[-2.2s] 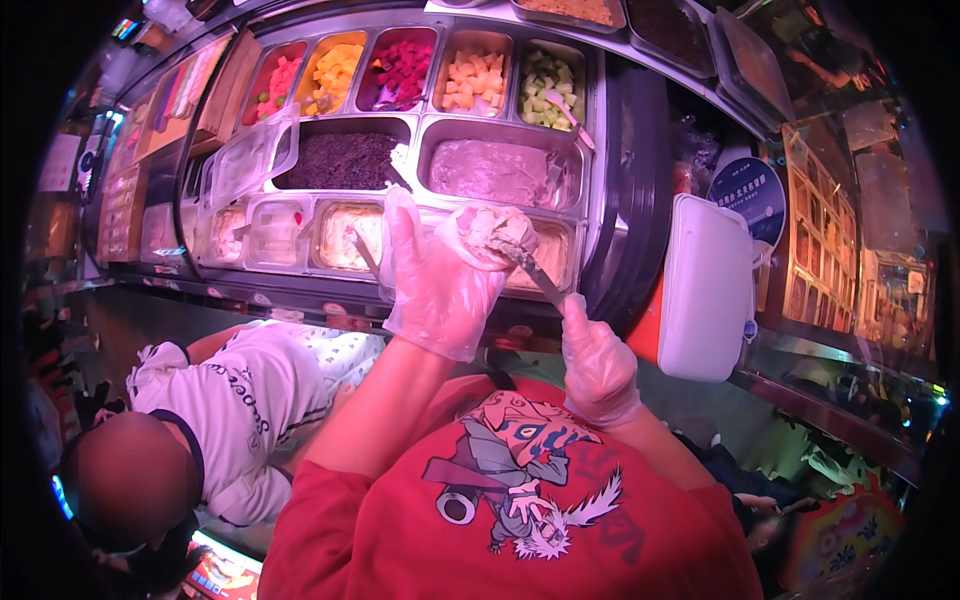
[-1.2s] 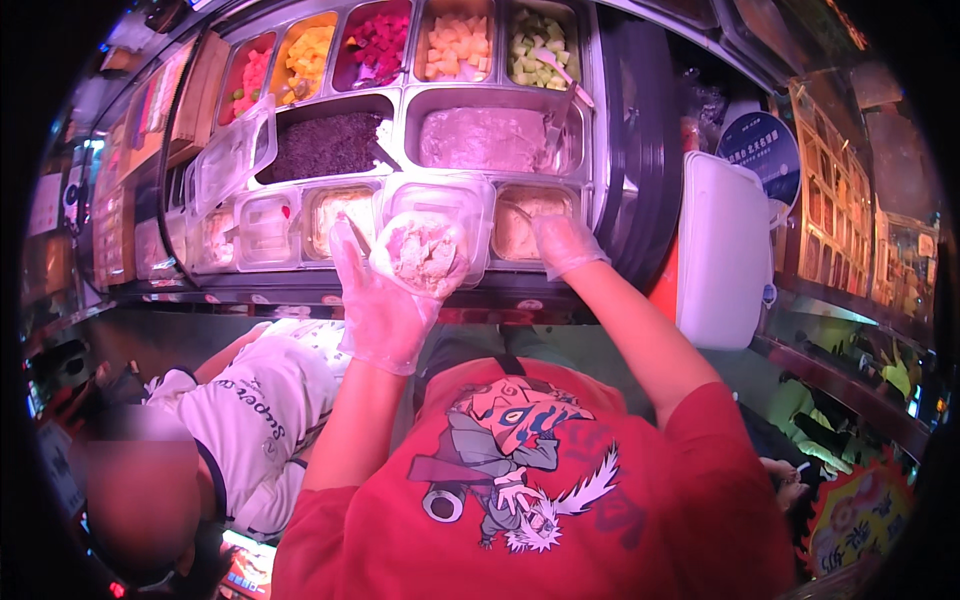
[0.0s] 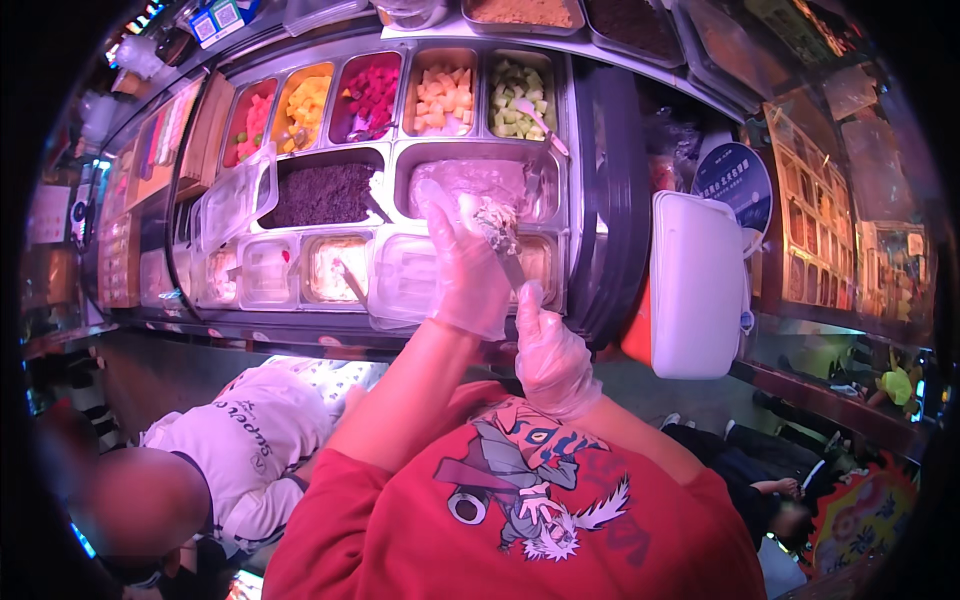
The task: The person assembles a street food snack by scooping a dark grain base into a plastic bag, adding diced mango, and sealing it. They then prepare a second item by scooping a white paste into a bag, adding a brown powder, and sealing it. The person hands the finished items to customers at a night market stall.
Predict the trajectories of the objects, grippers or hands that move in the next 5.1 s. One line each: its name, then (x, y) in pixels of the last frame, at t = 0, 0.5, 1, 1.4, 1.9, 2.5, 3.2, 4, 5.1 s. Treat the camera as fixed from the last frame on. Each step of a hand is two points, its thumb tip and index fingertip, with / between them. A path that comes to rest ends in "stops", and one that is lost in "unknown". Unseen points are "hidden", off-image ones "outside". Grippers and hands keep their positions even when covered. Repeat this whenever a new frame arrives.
round white wrapper filled with cream: (487, 225) (491, 238) (475, 258) (468, 268) (405, 248) (407, 282) (428, 280) (513, 284) (329, 232)
metal cream spatula: (510, 264) (546, 276) (555, 246) (526, 246) (591, 203) (515, 295) (571, 265) (638, 275) (523, 282)
left hand: (434, 204)/(506, 191) (395, 214)/(494, 197) (407, 227)/(498, 223) (382, 224)/(470, 217) (331, 222)/(389, 225) (335, 259)/(400, 238) (363, 249)/(432, 236) (414, 260)/(485, 246) (268, 218)/(332, 197)
right hand: (533, 320)/(535, 284) (612, 318)/(602, 291) (615, 259)/(606, 255) (585, 271)/(574, 249) (632, 260)/(620, 237) (535, 315)/(530, 309) (615, 268)/(609, 264) (696, 311)/(687, 287) (490, 148)/(492, 142)

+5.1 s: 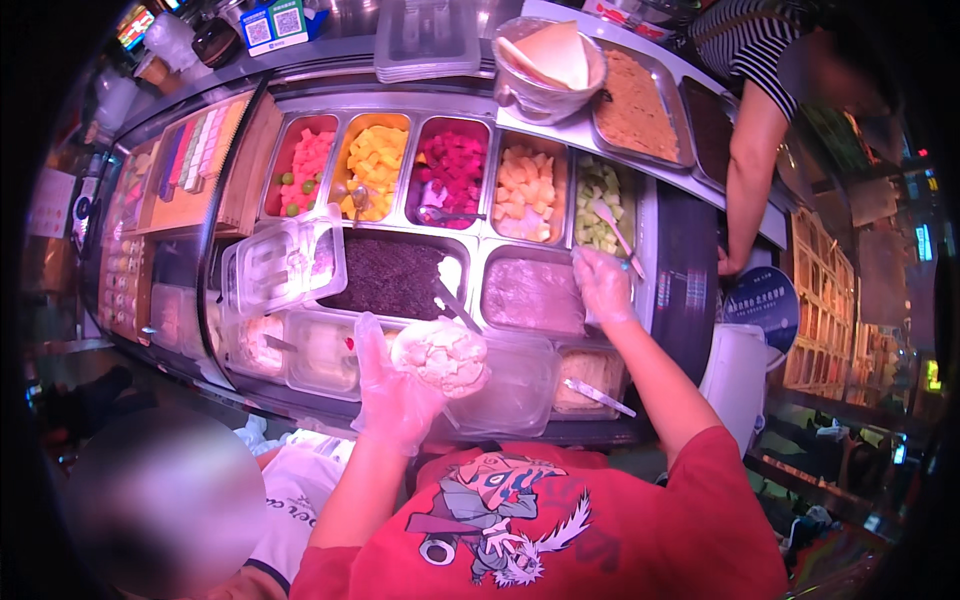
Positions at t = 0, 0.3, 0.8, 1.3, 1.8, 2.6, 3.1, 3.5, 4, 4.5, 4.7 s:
round white wrapper filled with cream: (441, 357) (436, 346) (432, 324) (422, 329) (406, 336) (417, 335) (415, 332) (322, 291) (286, 241) (272, 230) (278, 234)
red watermelon cubes: hidden hidden hidden hidden hidden hidden hidden hidden (315, 164) (290, 206) (275, 235)
left hand: (361, 326)/(443, 316) (362, 318)/(440, 313) (366, 304)/(442, 305) (362, 305)/(436, 305) (351, 319)/(415, 313) (354, 310)/(430, 310) (346, 307)/(426, 309) (260, 296)/(335, 270) (244, 254)/(285, 223) (243, 231)/(272, 204) (248, 233)/(273, 210)
right hand: (578, 262)/(579, 253) (545, 213)/(548, 210) (502, 195)/(514, 203) (440, 207)/(460, 203) (389, 209)/(410, 206) (400, 247)/(394, 211) (394, 239)/(393, 214) (319, 142)/(320, 141) (341, 175)/(328, 159) (270, 230)/(262, 206) (284, 222)/(273, 209)

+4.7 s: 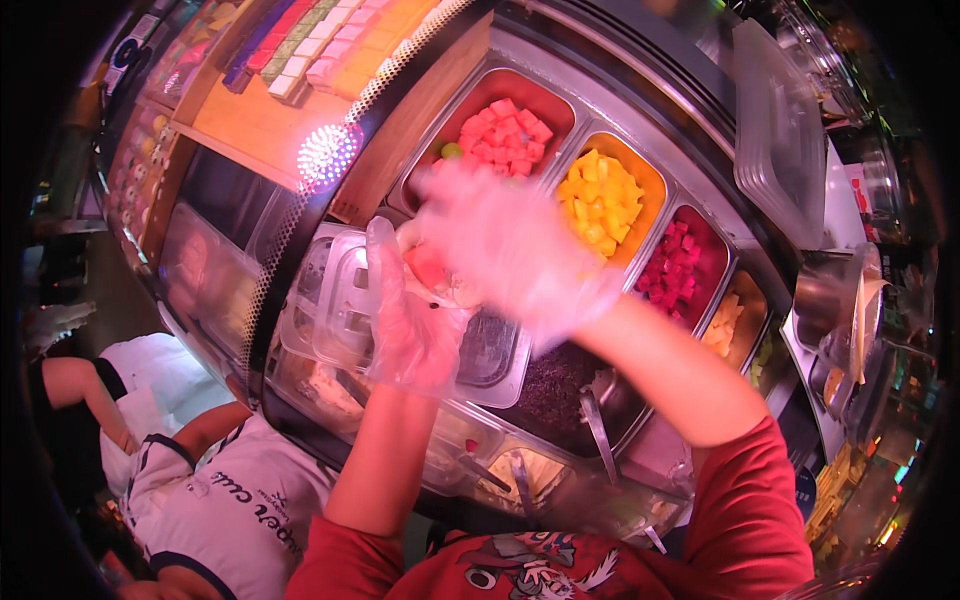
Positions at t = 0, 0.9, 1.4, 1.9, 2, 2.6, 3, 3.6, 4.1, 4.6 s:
round white wrapper filled with cream: (435, 267) (491, 370) (604, 516) (643, 536) (648, 533) (666, 458) (679, 428) (667, 441) (658, 451) (664, 469)
red watermelon cubes: (427, 265) (488, 367) (608, 515) (648, 533) (652, 531) (672, 455) (681, 421) (666, 435) (653, 447) (662, 467)
orange cantaloupe pieces: hidden hidden hidden hidden hidden hidden (708, 352) (688, 404) (660, 461) (672, 482)
left hand: (380, 242)/(432, 211) (476, 357)/(485, 318) (607, 505)/(620, 485) (652, 530)/(657, 506) (659, 527)/(662, 505) (679, 441)/(674, 433) (688, 400)/(690, 393) (689, 391)/(688, 361) (652, 435)/(659, 415) (680, 489)/(674, 439)
right hand: (455, 256)/(438, 216) (608, 290)/(635, 241) (660, 520)/(746, 466) (679, 520)/(717, 482) (697, 456)/(707, 430) (693, 349)/(691, 343) (712, 336)/(710, 336) (686, 443)/(720, 399) (703, 358)/(706, 348) (700, 341)/(698, 329)

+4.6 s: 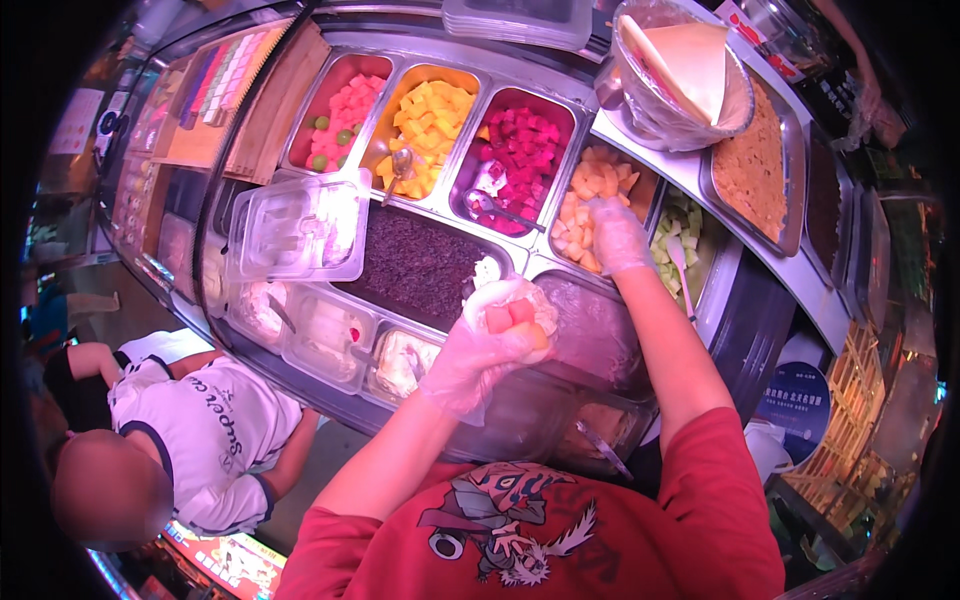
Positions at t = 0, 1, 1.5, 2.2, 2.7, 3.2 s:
round white wrapper filled with cream: (513, 318) (503, 345) (502, 371) (490, 385) (504, 370) (520, 347)
red watermelon cubes: (509, 315) (498, 342) (490, 369) (478, 384) (492, 369) (510, 344)
orange cantaloupe pieces: (533, 336) (529, 367) (519, 393) (511, 408) (523, 395) (540, 369)
orange cantaloupe pieces: (594, 214) (547, 286) (504, 348) (492, 364) (507, 347) (525, 323)
left hand: (530, 336)/(529, 290) (530, 366)/(534, 301) (511, 397)/(515, 330) (497, 412)/(508, 341) (514, 396)/(526, 330) (533, 369)/(538, 306)
right hand: (606, 221)/(600, 210) (523, 330)/(519, 322) (654, 264)/(651, 248) (648, 267)/(650, 262) (647, 278)/(654, 273) (638, 270)/(640, 267)

